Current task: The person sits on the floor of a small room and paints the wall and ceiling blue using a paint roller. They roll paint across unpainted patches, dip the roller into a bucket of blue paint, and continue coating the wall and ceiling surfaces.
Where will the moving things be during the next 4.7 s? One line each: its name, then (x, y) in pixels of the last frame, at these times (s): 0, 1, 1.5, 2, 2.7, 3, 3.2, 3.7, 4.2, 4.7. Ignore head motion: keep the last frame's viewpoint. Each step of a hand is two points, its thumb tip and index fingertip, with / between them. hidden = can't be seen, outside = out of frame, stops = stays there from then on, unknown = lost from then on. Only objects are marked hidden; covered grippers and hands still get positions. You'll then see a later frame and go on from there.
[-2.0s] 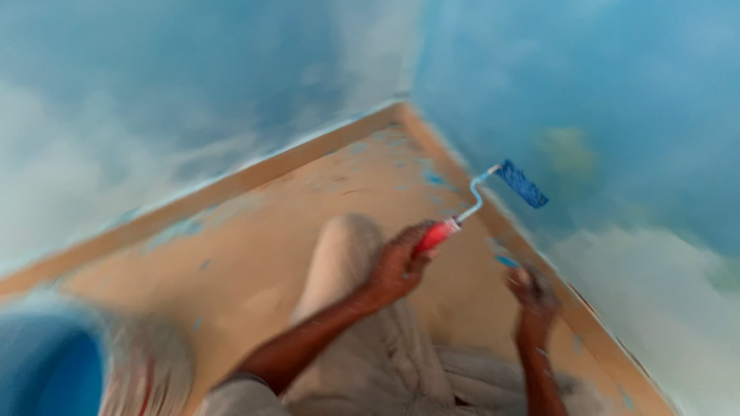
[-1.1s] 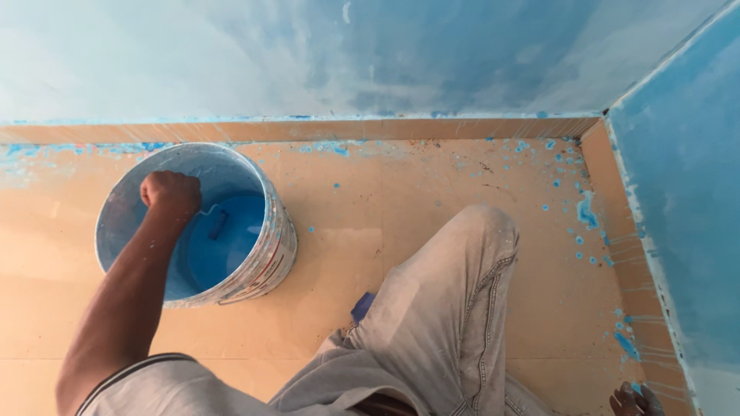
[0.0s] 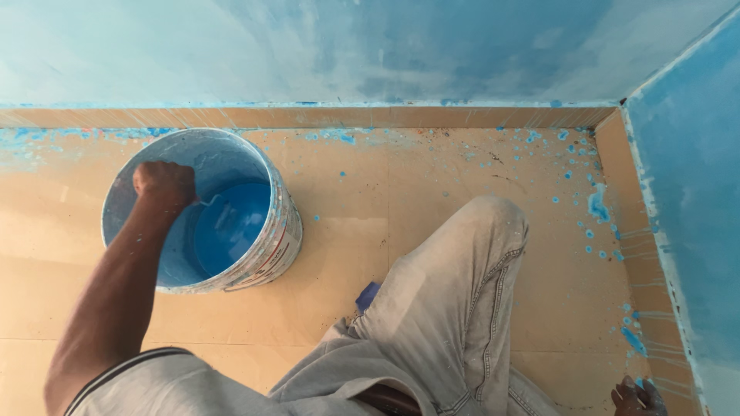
small paint roller with red handle: (212, 202) hidden hidden hidden outside outside outside outside hidden outside
right hand: (629, 360)/(655, 368) (600, 365)/(620, 365) (597, 359)/(617, 364) (601, 365)/(620, 368) outside outside outside outside outside outside

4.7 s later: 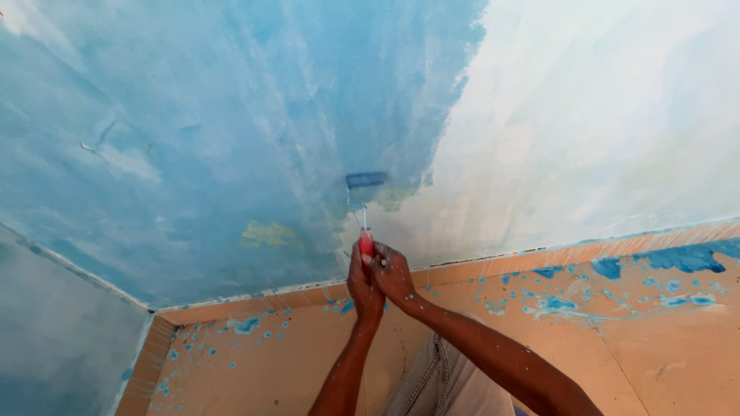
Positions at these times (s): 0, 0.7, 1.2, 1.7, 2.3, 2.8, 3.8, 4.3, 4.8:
small paint roller with red handle: (364, 210) (380, 109) (376, 164) (401, 130) (414, 139) (406, 192) (423, 178) (419, 202) (404, 259)
left hand: (369, 249)/(362, 227) (370, 165)/(362, 139) (368, 209)/(365, 186) (389, 186)/(385, 160) (401, 191)/(398, 164) (398, 237)/(394, 213) (418, 224)/(416, 201) (415, 246)/(410, 224) (410, 297)/(403, 277)
right hand: (362, 252)/(364, 242) (360, 166)/(360, 161) (359, 211)/(361, 199) (381, 183)/(380, 179) (395, 189)/(394, 180) (391, 235)/(390, 225) (410, 221)/(408, 212) (407, 245)/(405, 235) (401, 295)/(400, 289)

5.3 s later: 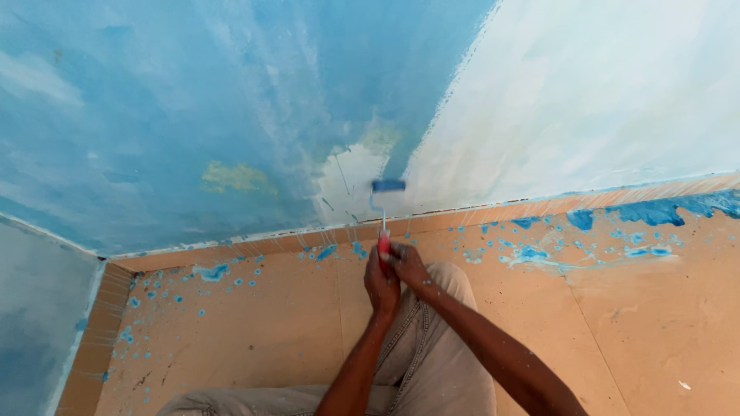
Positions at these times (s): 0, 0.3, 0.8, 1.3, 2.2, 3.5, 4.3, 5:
small paint roller with red handle: (383, 213) (386, 190) (389, 208) (391, 201) (364, 172) (354, 184) (352, 223) (358, 226)
left hand: (389, 251)/(382, 233) (395, 234)/(385, 214) (403, 247)/(396, 232) (400, 239)/(399, 225) (383, 219)/(395, 206) (396, 217)/(397, 213) (359, 250)/(355, 241) (365, 257)/(362, 246)
right hand: (380, 250)/(379, 244) (383, 232)/(385, 226) (393, 247)/(397, 239) (398, 239)/(403, 229) (391, 221)/(396, 218) (392, 225)/(397, 217) (346, 254)/(350, 245) (355, 256)/(359, 250)

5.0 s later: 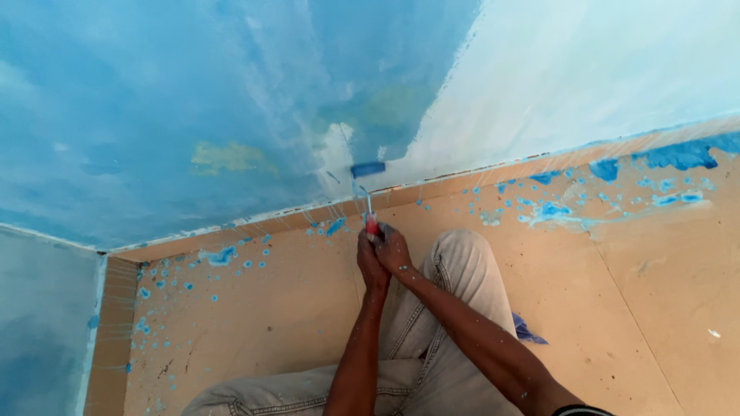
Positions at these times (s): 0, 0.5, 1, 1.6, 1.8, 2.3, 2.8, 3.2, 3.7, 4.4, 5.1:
small paint roller with red handle: (367, 196) (373, 205) (379, 209) (355, 208) (355, 203) (340, 211) (323, 216) (361, 205) (379, 203) (345, 212) (328, 218)
left hand: (376, 229)/(372, 217) (386, 236)/(379, 227) (387, 239)/(387, 235) (358, 244)/(343, 232) (349, 242)/(336, 228) (330, 252)/(316, 237) (308, 256)/(294, 240) (333, 244)/(325, 223) (349, 240)/(341, 220) (322, 258)/(309, 237) (314, 268)/(299, 247)
right hand: (366, 228)/(370, 221) (372, 235)/(375, 228) (377, 239)/(382, 236) (341, 238)/(343, 237) (337, 231)/(334, 230) (324, 240)/(320, 240) (306, 243)/(300, 245) (336, 229)/(329, 225) (358, 228)/(349, 223) (323, 239)/(314, 239) (319, 248)/(312, 246)

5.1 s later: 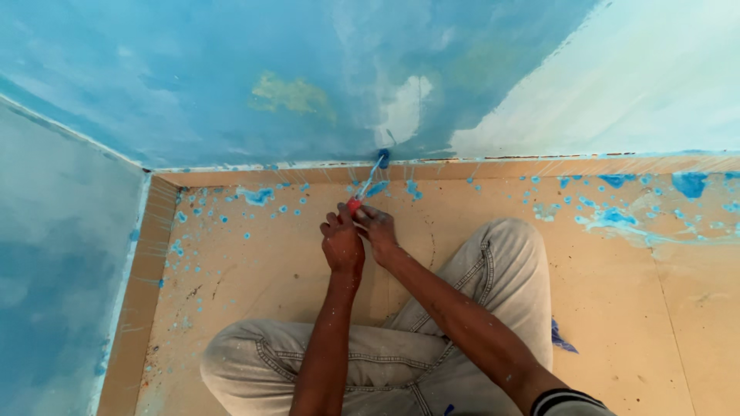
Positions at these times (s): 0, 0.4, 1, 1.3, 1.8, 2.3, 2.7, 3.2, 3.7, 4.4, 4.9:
small paint roller with red handle: (370, 178) (328, 200) (332, 183) (325, 173) (322, 176) (378, 164) (347, 172) (364, 174) (409, 171) (405, 172) (414, 173)
left hand: (347, 226)/(336, 202) (342, 237)/(327, 225) (318, 207)/(305, 192) (314, 190)/(301, 177) (309, 194)/(301, 179) (361, 183)/(351, 167) (335, 195)/(331, 178) (354, 196)/(343, 180) (391, 192)/(378, 178) (388, 200)/(377, 182) (393, 198)/(387, 182)
right hand: (356, 207)/(349, 204) (364, 238)/(361, 230) (397, 242)/(397, 233) (390, 249)/(391, 241) (381, 254)/(382, 246) (380, 254)/(381, 246) (375, 254)/(376, 246) (371, 256)/(373, 247) (375, 254)/(376, 244) stops

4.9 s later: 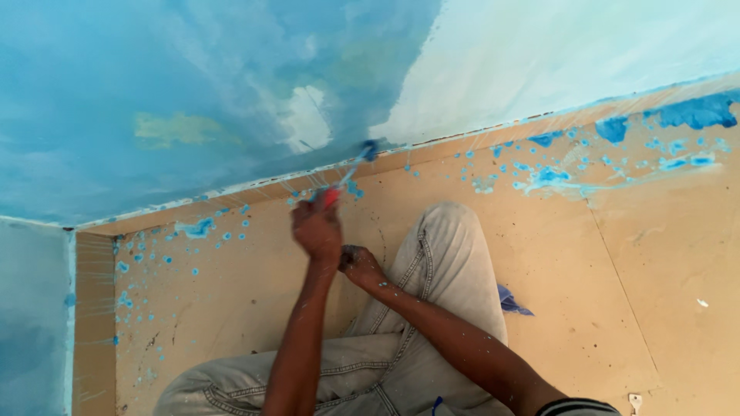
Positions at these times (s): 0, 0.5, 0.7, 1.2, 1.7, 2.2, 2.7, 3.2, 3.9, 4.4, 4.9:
small paint roller with red handle: (350, 172) (369, 166) (347, 174) (353, 170) (321, 194) (317, 195) (310, 172) (294, 151) (307, 182) (283, 149) (260, 118)
left hand: (336, 202)/(326, 187) (352, 196)/(340, 180) (336, 203)/(321, 189) (341, 201)/(327, 184) (326, 223)/(315, 214) (327, 217)/(332, 217) (323, 201)/(325, 197) (309, 187)/(308, 178) (314, 205)/(320, 199) (294, 185)/(290, 172) (281, 166)/(275, 150)
right hand: (336, 260)/(336, 253) (338, 258)/(339, 257) (333, 260)/(336, 260) (334, 259)/(334, 256) (338, 258)/(338, 249) (353, 252)/(349, 239) (355, 251)/(353, 239) (360, 250)/(354, 236) (315, 223)/(322, 207) (288, 200)/(297, 183) (278, 179)/(286, 164)

